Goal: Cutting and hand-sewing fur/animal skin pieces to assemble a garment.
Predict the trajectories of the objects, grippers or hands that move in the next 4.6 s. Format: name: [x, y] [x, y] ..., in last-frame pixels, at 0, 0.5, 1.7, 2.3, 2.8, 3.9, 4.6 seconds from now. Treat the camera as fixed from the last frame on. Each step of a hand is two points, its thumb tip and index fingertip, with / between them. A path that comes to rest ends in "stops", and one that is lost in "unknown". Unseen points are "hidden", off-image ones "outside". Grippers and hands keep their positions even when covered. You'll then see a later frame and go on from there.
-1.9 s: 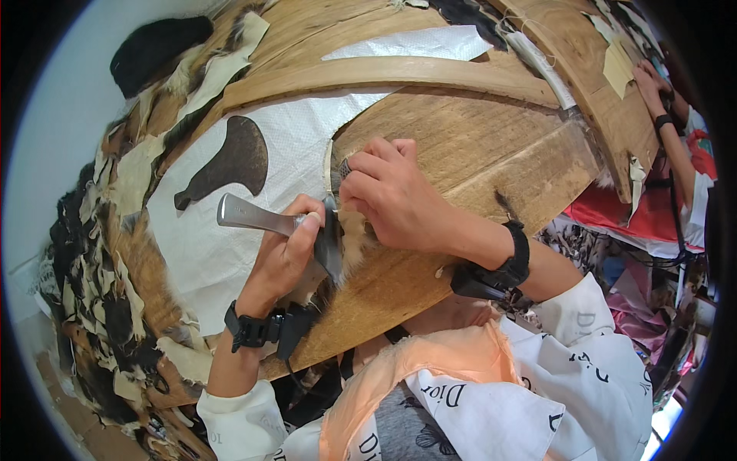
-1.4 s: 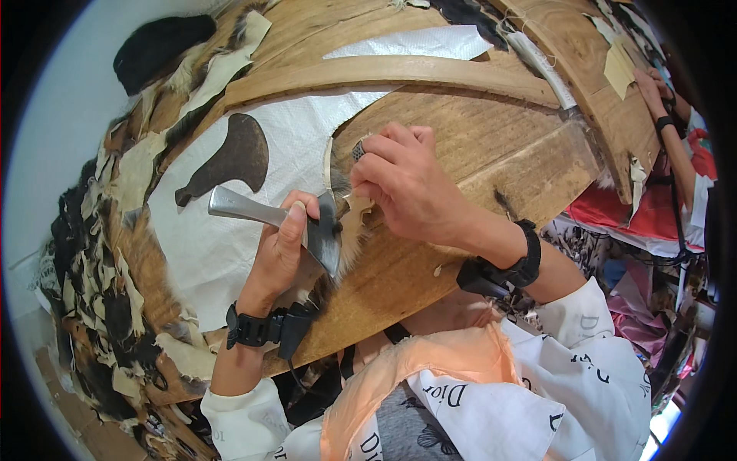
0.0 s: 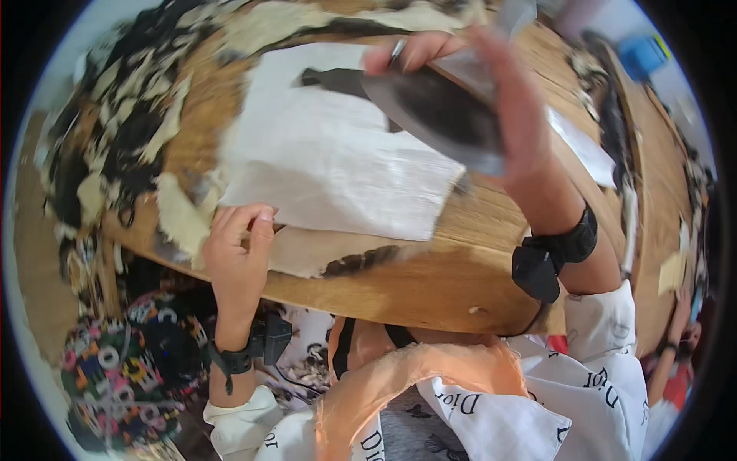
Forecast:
silver fan-bladed knife: [461, 86] [331, 190] [388, 194] [429, 189] [449, 165] [275, 241] [430, 226]
long beige hide strip: [317, 254] [321, 256] [294, 258] [266, 282] [290, 275] [290, 263] [290, 263]
elongated cream hide piece: [181, 219] [181, 219] [181, 219] [181, 219] [181, 219] [161, 251] [135, 216]
left hand: [269, 215]/[268, 213] [298, 251]/[288, 254] [274, 266]/[270, 260] [242, 298]/[236, 289] [230, 270]/[234, 250] [229, 261]/[228, 250] [196, 188]/[199, 173]
right hand: [481, 24]/[422, 22] [308, 216]/[308, 218] [374, 223]/[369, 226] [424, 227]/[421, 233] [426, 161]/[395, 178] [250, 248]/[256, 242] [418, 230]/[426, 223]

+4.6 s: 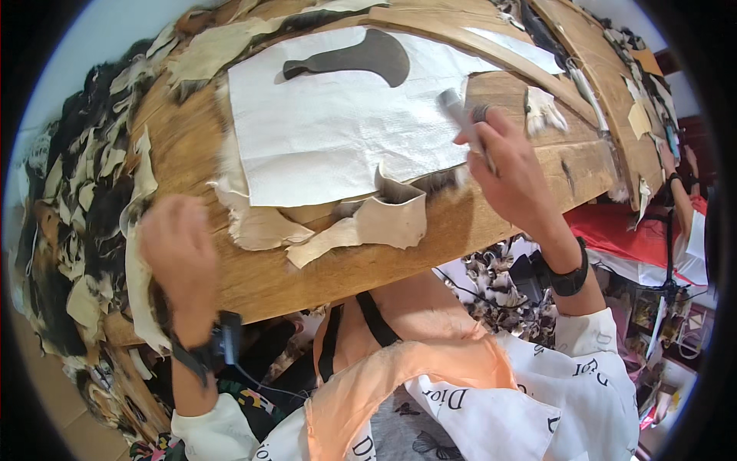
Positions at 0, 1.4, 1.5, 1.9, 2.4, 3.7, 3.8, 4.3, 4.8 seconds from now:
silver fan-bladed knife: [472, 136] [590, 160] [583, 134] [547, 124] [564, 109] [353, 232] [338, 213] [351, 160] [343, 165]
small cream fur scrap: [544, 112] [544, 112] [544, 112] [531, 135] [570, 190] stops
elongated cream hide piece: [144, 294] [159, 278] stops
left hand: [207, 226]/[204, 207] [360, 227]/[366, 216] [279, 236]/[274, 224] [253, 259]/[238, 249] [244, 248]/[234, 242] [277, 224]/[267, 202] [278, 225]/[268, 202] [301, 259]/[299, 211] [303, 287]/[310, 239]
right hand: [466, 143]/[467, 137] [574, 157]/[580, 153] [570, 133]/[575, 129] [542, 133]/[544, 124] [557, 121]/[556, 99] [368, 230]/[336, 223] [352, 220]/[322, 210] [333, 170]/[343, 156] [327, 175]/[328, 156]

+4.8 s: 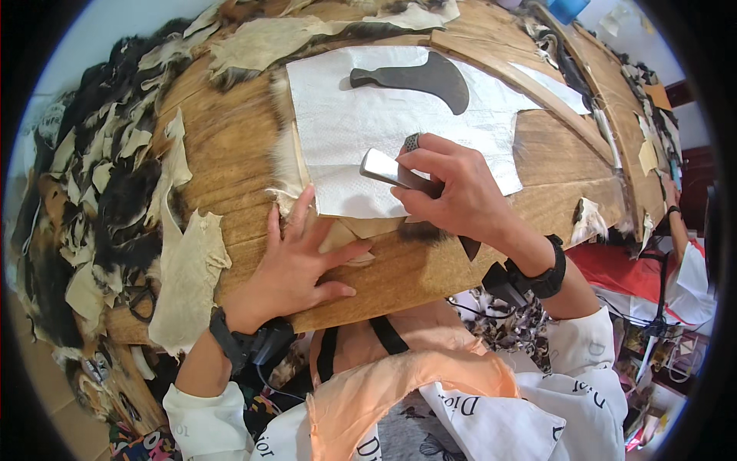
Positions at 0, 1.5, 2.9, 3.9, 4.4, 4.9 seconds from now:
silver fan-bladed knife: [420, 184] [378, 207] [343, 190] [380, 191] [360, 218] [357, 215]
small tan fur scrap: [343, 244] [315, 244] [315, 249] [316, 245] [308, 245] [307, 247]
left hand: [353, 297]/[363, 250] [303, 209]/[301, 205] [305, 215]/[306, 209] [303, 221]/[304, 209] [308, 214]/[303, 212] [297, 217]/[294, 218]
right hand: [404, 192]/[405, 174] [350, 196]/[337, 198] [323, 190]/[322, 191] [355, 180]/[341, 186] [334, 214]/[329, 213] [330, 220]/[333, 218]

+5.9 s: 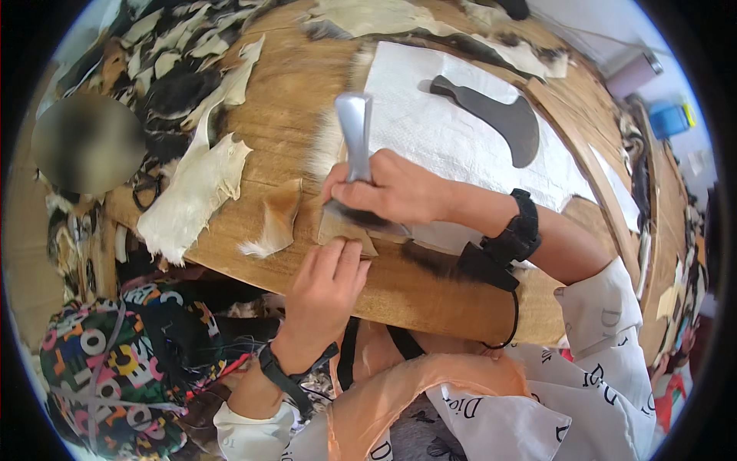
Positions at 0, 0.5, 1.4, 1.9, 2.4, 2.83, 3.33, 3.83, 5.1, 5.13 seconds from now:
silver fan-bladed knife: [358, 173] [342, 194] [446, 116] [590, 213] [599, 206] [625, 207] [476, 128] [513, 157] [556, 124] [558, 125]
dark iron fan-bladed knife: [501, 118] [501, 118] [501, 118] [501, 118] [501, 118] [501, 118] [496, 108] [514, 164] [502, 72] [505, 72]
white garment pattern sheet: [455, 144] [455, 144] [455, 144] [455, 144] [455, 144] [455, 144] [455, 144] [473, 156] [532, 104] [533, 106]
large dark fur panel: [438, 260] [438, 260] [438, 260] [438, 260] [438, 260] [438, 260] [438, 260] [483, 255] [547, 28] [550, 30]
long wooden slat: [590, 167] [590, 167] [590, 167] [590, 167] [587, 164] [619, 169] [631, 201] stops
small tan fur scrap: [274, 219] [274, 219] [275, 274] hidden hidden hidden hidden hidden hidden hidden
cream and black fur strip: [524, 58] [524, 58] [524, 58] [524, 58] [516, 62] [292, 35] [308, 22] stops
left hand: [361, 266]/[357, 247] [358, 260]/[354, 243] [248, 291]/[251, 273] [343, 49]/[335, 55] [416, 42]/[442, 45] [195, 44]/[197, 28] [375, 87]/[344, 74] [354, 76]/[334, 71] [484, 7]/[488, 6] [492, 6]/[494, 5]
right hand: [343, 191]/[333, 194] [337, 223]/[328, 217] [416, 119]/[395, 127] [585, 222]/[589, 210] [591, 215]/[599, 188] [619, 212]/[628, 195] [474, 143]/[478, 113] [515, 173]/[520, 161] [553, 128]/[556, 135] [554, 128]/[557, 135]

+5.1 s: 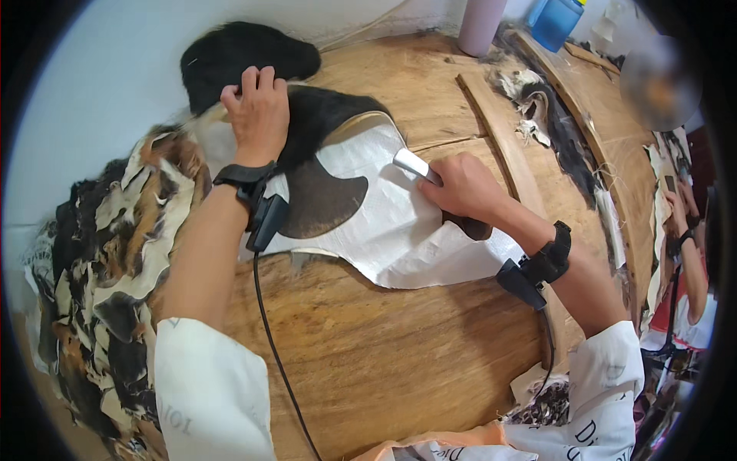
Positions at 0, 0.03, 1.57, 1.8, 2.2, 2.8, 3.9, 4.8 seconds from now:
silver fan-bladed knife: [430, 175] [433, 174] [485, 329] [416, 260] [404, 208] [404, 210] [408, 216] [466, 162]
dark iron fan-bladed knife: [322, 198] [326, 195] [347, 198] stops
white garment pattern sheet: [374, 213] [377, 213] [388, 199] stops
large dark fur panel: [317, 118] [321, 116] [305, 129] stops
left hand: [274, 103]/[278, 94] [280, 93]/[283, 89] [477, 321]/[487, 268] [440, 255]/[441, 228] [433, 214]/[423, 207] [432, 217]/[426, 210] [442, 228]/[427, 223] [347, 207]/[330, 194]
right hand: [427, 188]/[438, 185] [428, 185]/[439, 183] [501, 327]/[508, 309] [466, 256]/[460, 236] [446, 197]/[444, 207] [438, 202]/[438, 204] [436, 200]/[435, 200] [449, 179]/[445, 178]

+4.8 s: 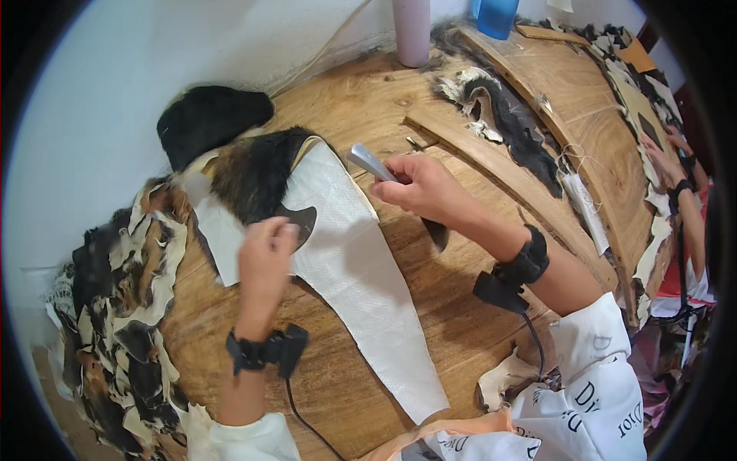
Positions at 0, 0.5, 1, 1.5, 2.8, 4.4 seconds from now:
silver fan-bladed knife: [391, 179] [368, 194] [373, 192] [378, 180] [418, 194] [430, 216]
dark iron fan-bladed knife: [294, 224] [294, 224] [295, 228] [245, 284] [245, 284] hidden
white garment pattern sheet: [328, 236] [328, 241] [335, 240] [342, 232] [320, 276] [286, 218]
left hand: [295, 237]/[283, 227] [255, 233]/[253, 241] [257, 232]/[254, 242] [203, 267]/[200, 266] [324, 345]/[348, 343] [333, 255]/[331, 221]
right hand: [374, 199]/[375, 198] [366, 211]/[377, 207] [370, 208]/[380, 203] [369, 196]/[387, 192] [403, 206]/[411, 196] [486, 122]/[498, 112]

